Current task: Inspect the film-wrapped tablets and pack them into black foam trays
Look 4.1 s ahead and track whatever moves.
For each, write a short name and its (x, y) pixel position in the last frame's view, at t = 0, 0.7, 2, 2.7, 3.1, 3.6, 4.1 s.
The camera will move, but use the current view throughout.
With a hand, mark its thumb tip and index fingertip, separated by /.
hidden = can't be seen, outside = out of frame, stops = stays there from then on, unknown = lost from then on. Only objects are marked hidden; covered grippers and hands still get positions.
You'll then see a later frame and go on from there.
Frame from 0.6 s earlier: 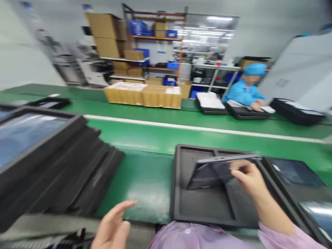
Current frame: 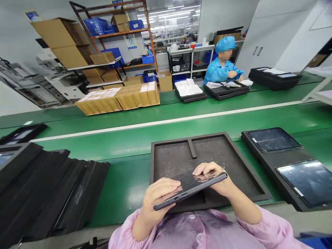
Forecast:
film-wrapped tablet: (190, 187) (181, 177) (180, 179) (176, 155) (183, 158) (182, 164) (171, 148)
left hand: (176, 201)/(177, 191) (170, 159)/(174, 160) unknown
right hand: (205, 184)/(205, 177) (180, 140)/(176, 125) (180, 149)/(180, 126) (193, 142)/(192, 142) (193, 146)/(192, 144) (192, 146)/(191, 144) (203, 144)/(194, 132)

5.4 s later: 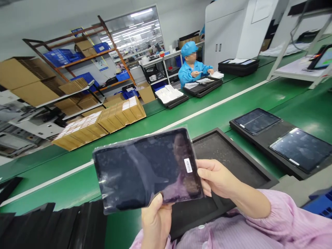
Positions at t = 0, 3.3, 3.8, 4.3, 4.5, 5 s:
film-wrapped tablet: (147, 172) (230, 162) (195, 123) (179, 124) (179, 122) (179, 120)
black foam tray: (213, 173) (211, 176) (179, 131) (170, 129) (171, 127) (170, 125)
left hand: (162, 191)/(157, 188) (149, 175)/(142, 164) (160, 198)/(153, 200) (166, 207)/(161, 202) (164, 206)/(161, 199) (165, 193)/(158, 182)
right hand: (198, 173)/(183, 173) (255, 170)/(258, 168) (210, 120)/(209, 119) (185, 121)/(186, 121) (185, 124)/(184, 122) (180, 156)/(179, 156)

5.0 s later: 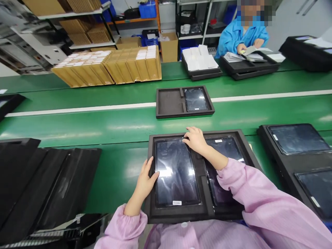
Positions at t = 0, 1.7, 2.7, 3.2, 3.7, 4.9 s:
left hand: (156, 171)/(152, 157) (163, 161)/(151, 143) (201, 156)/(199, 150) (213, 176)/(214, 180) (288, 136)/(270, 142) (205, 150)/(203, 143)
right hand: (184, 141)/(184, 140) (184, 144)/(184, 148) (229, 135)/(226, 134) (296, 225)/(297, 234) (304, 151)/(290, 138) (244, 165)/(236, 155)

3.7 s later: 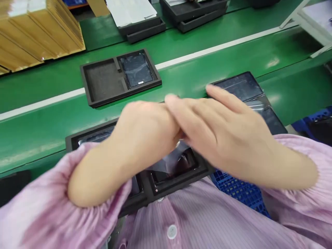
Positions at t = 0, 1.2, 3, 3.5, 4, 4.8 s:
film-wrapped tablet: (101, 138) (101, 138) (101, 138) (101, 138) (96, 190) hidden
film-wrapped tablet: (171, 163) (166, 150) hidden hidden hidden outside
left hand: (180, 110)/(168, 123) (140, 139)/(143, 130) unknown
right hand: (184, 132)/(170, 117) (182, 142)/(178, 132) unknown

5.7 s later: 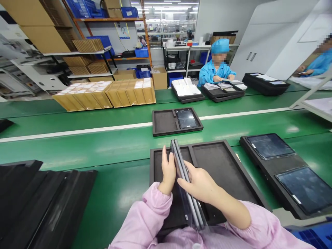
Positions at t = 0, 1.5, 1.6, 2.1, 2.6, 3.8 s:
film-wrapped tablet: (185, 185) (185, 191) (185, 192) (181, 184) (192, 197) (183, 182)
film-wrapped tablet: (190, 184) (186, 182) (186, 183) (186, 181) (203, 203) (190, 187)
left hand: (171, 152)/(167, 146) (175, 152)/(170, 142) (176, 154)/(171, 142) (179, 173)/(173, 153) (180, 157)/(188, 142) (174, 177)/(169, 154)
right hand: (180, 178)/(179, 165) (175, 152)/(173, 143) (176, 155)/(173, 142) (180, 171)/(178, 150) (188, 152)/(183, 139) (187, 173)/(177, 150)

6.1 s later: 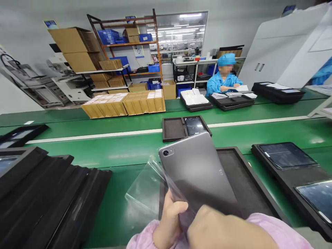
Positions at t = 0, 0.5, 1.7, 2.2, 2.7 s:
film-wrapped tablet: hidden (189, 188) (192, 178) (190, 172) (202, 174)
film-wrapped tablet: (200, 180) (202, 188) (238, 173) stops
left hand: (186, 207)/(181, 186) (181, 188)/(174, 179) (180, 195)/(179, 184) (181, 193)/(179, 182) (186, 199)/(186, 185)
right hand: (186, 234)/(200, 243) (216, 178)/(212, 172) (186, 197)/(194, 201) (185, 196)/(183, 198) unknown

